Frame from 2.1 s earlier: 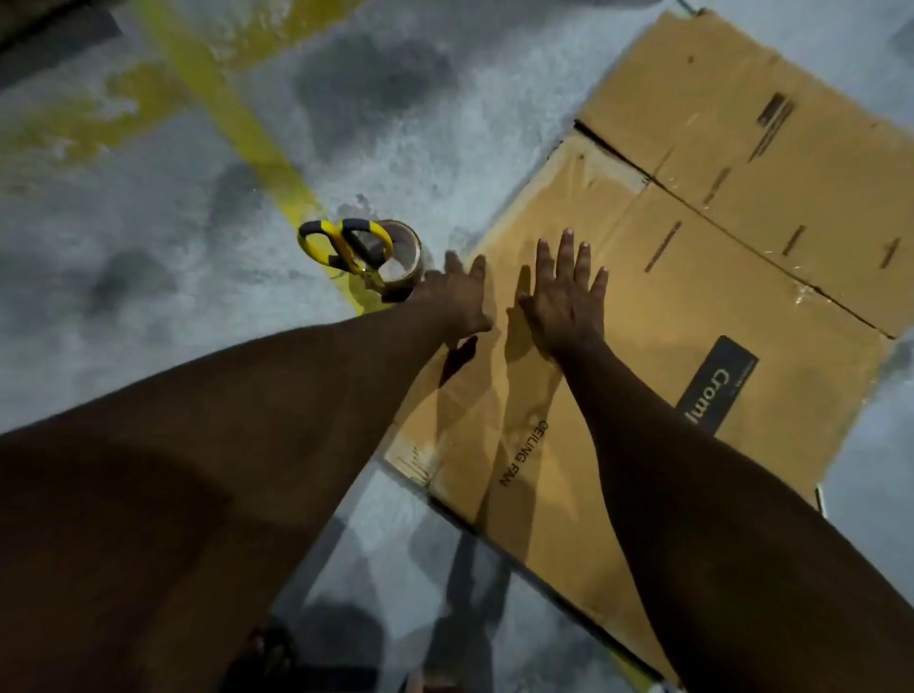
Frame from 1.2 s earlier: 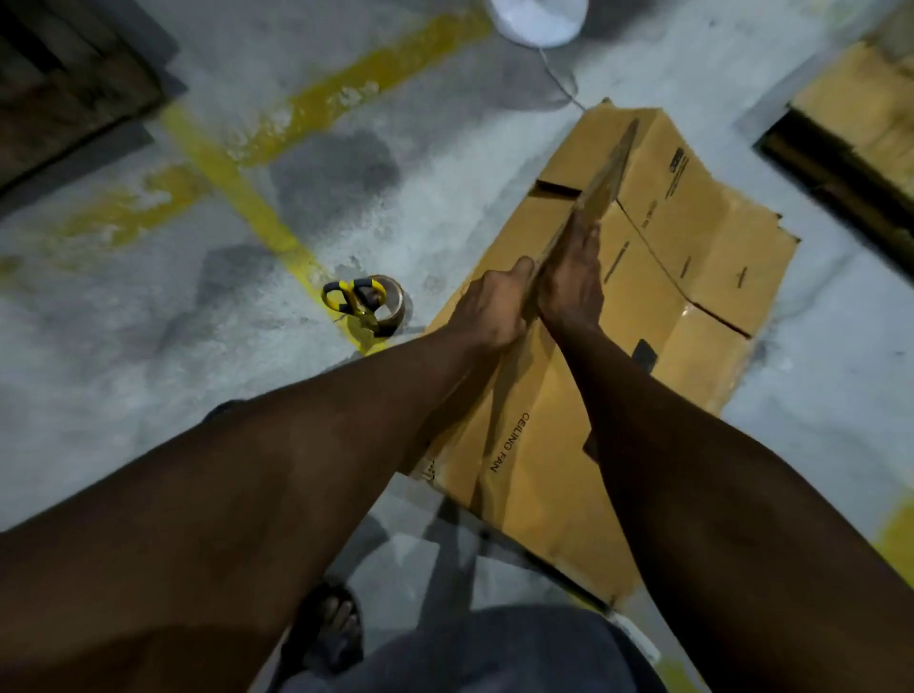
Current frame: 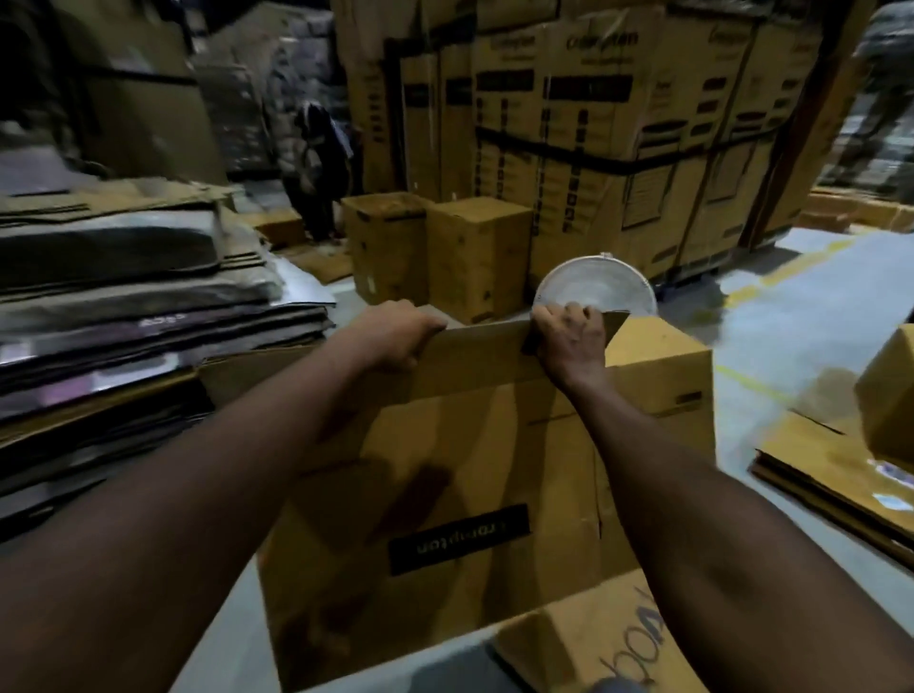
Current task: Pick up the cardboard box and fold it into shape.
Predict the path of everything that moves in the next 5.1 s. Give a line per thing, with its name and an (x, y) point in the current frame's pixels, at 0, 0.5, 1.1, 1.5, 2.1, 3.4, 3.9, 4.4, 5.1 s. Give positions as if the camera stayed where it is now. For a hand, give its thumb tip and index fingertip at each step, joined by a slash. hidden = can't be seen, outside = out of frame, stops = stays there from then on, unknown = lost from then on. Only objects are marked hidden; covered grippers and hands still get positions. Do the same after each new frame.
brown Crompton cardboard box: (471, 493) (285, 419) (190, 624) (189, 653) (214, 666) (222, 635) (194, 638) (202, 633) (194, 639)
left hand: (413, 359)/(434, 335) (225, 392)/(233, 383) (149, 660)/(160, 637) outside outside outside/(194, 689) outside outside outside/(87, 660)
right hand: (528, 334)/(525, 320) (321, 366)/(320, 355) (221, 535)/(223, 488) (218, 600)/(210, 545) (237, 608)/(229, 595) (252, 557)/(247, 555) (240, 551)/(232, 529) (195, 567)/(183, 539) (266, 582)/(255, 532)

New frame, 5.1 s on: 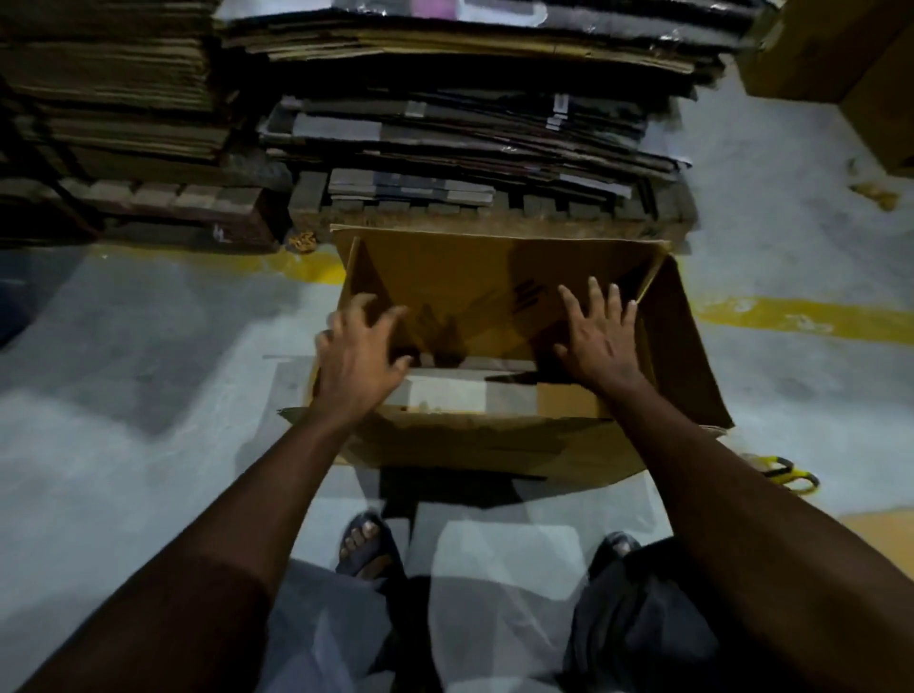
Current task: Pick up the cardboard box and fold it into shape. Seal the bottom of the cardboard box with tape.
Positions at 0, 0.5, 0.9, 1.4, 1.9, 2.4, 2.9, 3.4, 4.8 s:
left hand: (412, 358)/(401, 306) (438, 438)/(420, 395) (420, 489)/(442, 412) (414, 393)/(412, 381) (422, 429)/(431, 373) (439, 380)/(427, 336) (448, 360)/(439, 324) (455, 366)/(429, 329) (650, 401)/(636, 359)
right hand: (555, 342)/(569, 282) (570, 411)/(585, 387) (565, 446)/(560, 391) (586, 406)/(591, 374) (547, 391)/(551, 353) (517, 285)/(524, 257) (570, 270)/(601, 255) (630, 259)/(658, 249) (689, 410)/(706, 388)

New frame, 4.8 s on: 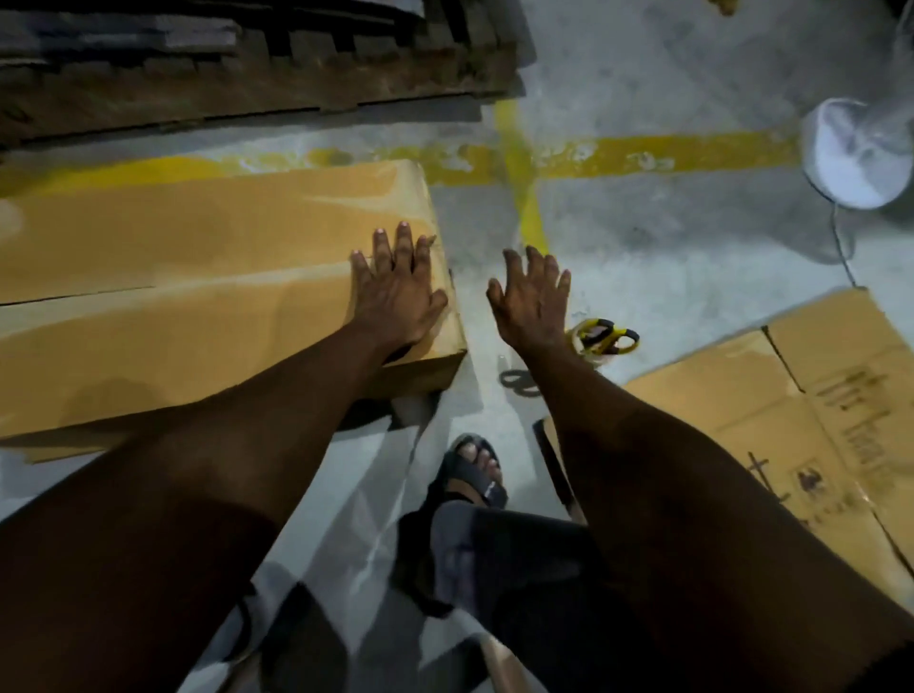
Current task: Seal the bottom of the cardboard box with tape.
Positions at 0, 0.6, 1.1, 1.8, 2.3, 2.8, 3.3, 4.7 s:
brown Crompton cardboard box: (214, 293) outside stops
yellow and black scissors: (601, 339) (601, 339) (602, 345) (630, 98) outside outside outside outside
roll of brown packing tape: (586, 347) (586, 347) (591, 343) (549, 167) outside outside outside outside
left hand: (440, 287)/(417, 235) (547, 328)/(556, 276) (562, 357)/(562, 323) (509, 217)/(503, 131) outside outside outside outside
right hand: (494, 287)/(514, 255) (614, 286)/(600, 290) (586, 367)/(602, 355) (548, 203)/(548, 210) outside outside (28, 282)/(62, 310) (160, 213)/(169, 194)

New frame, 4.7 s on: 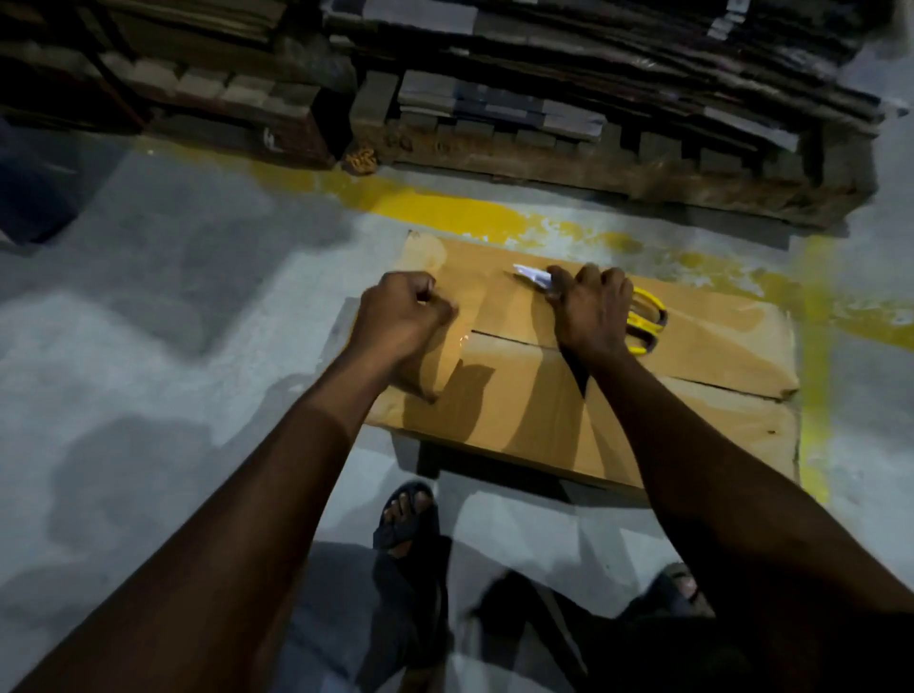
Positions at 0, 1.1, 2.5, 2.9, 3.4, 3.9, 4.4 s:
yellow and black scissors: (607, 303) (620, 323) stops
roll of brown packing tape: (433, 350) (410, 370) (518, 344) stops
left hand: (451, 300)/(440, 311) (408, 320)/(412, 325) (415, 323)/(422, 337) (419, 349)/(426, 369) (417, 341)/(427, 355) (417, 357)/(396, 342) (486, 381)/(458, 322)
right hand: (556, 290)/(561, 274) (481, 353)/(479, 312) (504, 361)/(517, 311) (502, 358)/(514, 312) (512, 354)/(517, 307) (507, 356)/(512, 309) (519, 367)/(531, 307)

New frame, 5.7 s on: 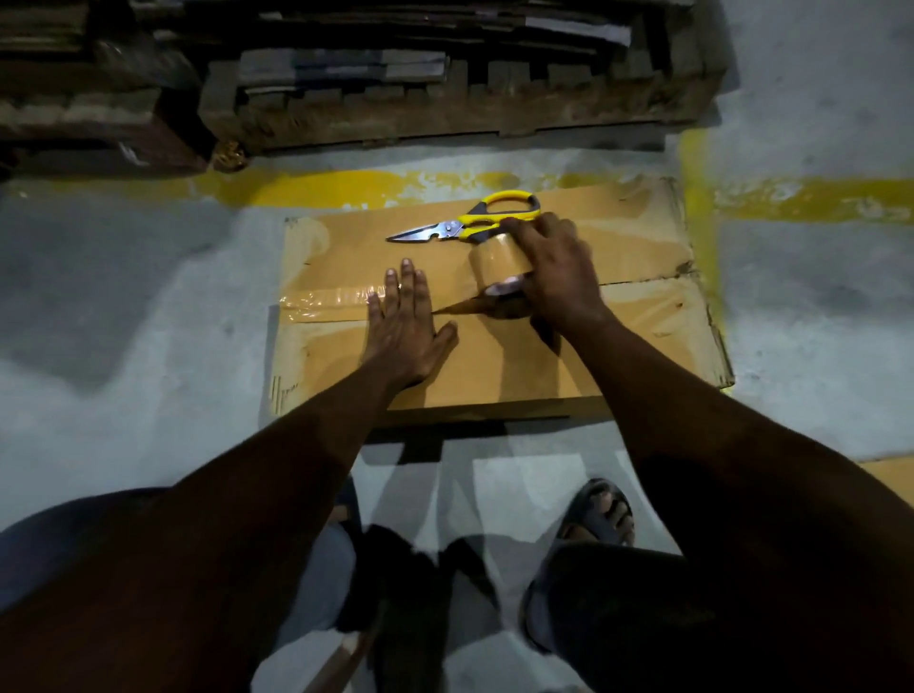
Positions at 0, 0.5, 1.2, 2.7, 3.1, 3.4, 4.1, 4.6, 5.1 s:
roll of brown packing tape: (503, 267) (538, 268) (616, 266) (597, 278) (625, 273) (656, 265) (682, 275) (677, 304) (681, 309)
left hand: (453, 322)/(417, 271) (505, 332)/(482, 271) (513, 334)/(488, 275) (515, 333)/(496, 276) (544, 338)/(526, 281) (562, 340)/(545, 281) (612, 340)/(594, 277) (610, 342)/(596, 280) (540, 346)/(530, 291)
right hand: (485, 298)/(505, 224) (527, 282)/(556, 233) (612, 273)/(631, 212) (616, 297)/(627, 253) (656, 286)/(663, 246) (692, 280)/(698, 232) (722, 296)/(730, 256) (706, 314)/(713, 293) (575, 318)/(598, 272)

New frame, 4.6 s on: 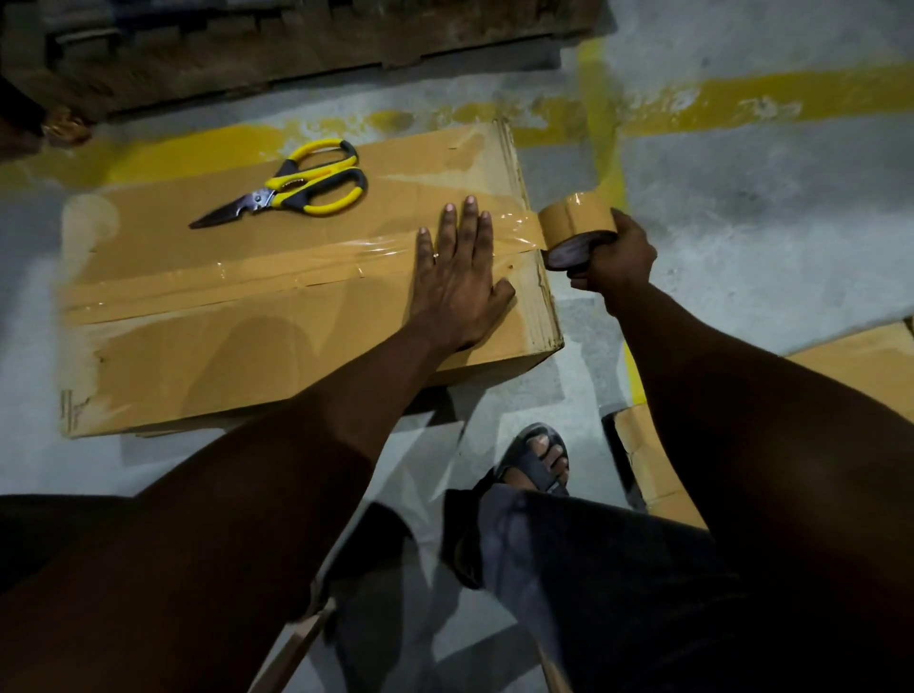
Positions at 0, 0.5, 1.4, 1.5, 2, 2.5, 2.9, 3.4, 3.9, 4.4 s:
yellow and black scissors: (288, 190) (288, 190) (329, 203) (353, 211) (650, 187) (652, 245) (609, 245) (684, 240) (666, 254) (615, 327)
roll of brown packing tape: (577, 231) (573, 236) (573, 236) (573, 236) (573, 236) (573, 236) (572, 232) (610, 241) (594, 244) (590, 241)
left hand: (503, 281)/(480, 215) (431, 297)/(411, 239) (259, 316)/(223, 264) (297, 307)/(275, 248) (483, 233)/(481, 188) (528, 203)/(539, 203) (529, 200)/(551, 204) (573, 193)/(576, 196) (597, 170)/(595, 186) (600, 156)/(602, 177)
right hand: (602, 237)/(609, 214) (462, 261)/(482, 206) (343, 232)/(350, 197) (372, 245)/(379, 211) (616, 233)/(652, 215) (597, 267)/(655, 238) (578, 264)/(622, 233) (645, 256)/(704, 241) (621, 258)/(683, 251) (579, 356)/(599, 326)

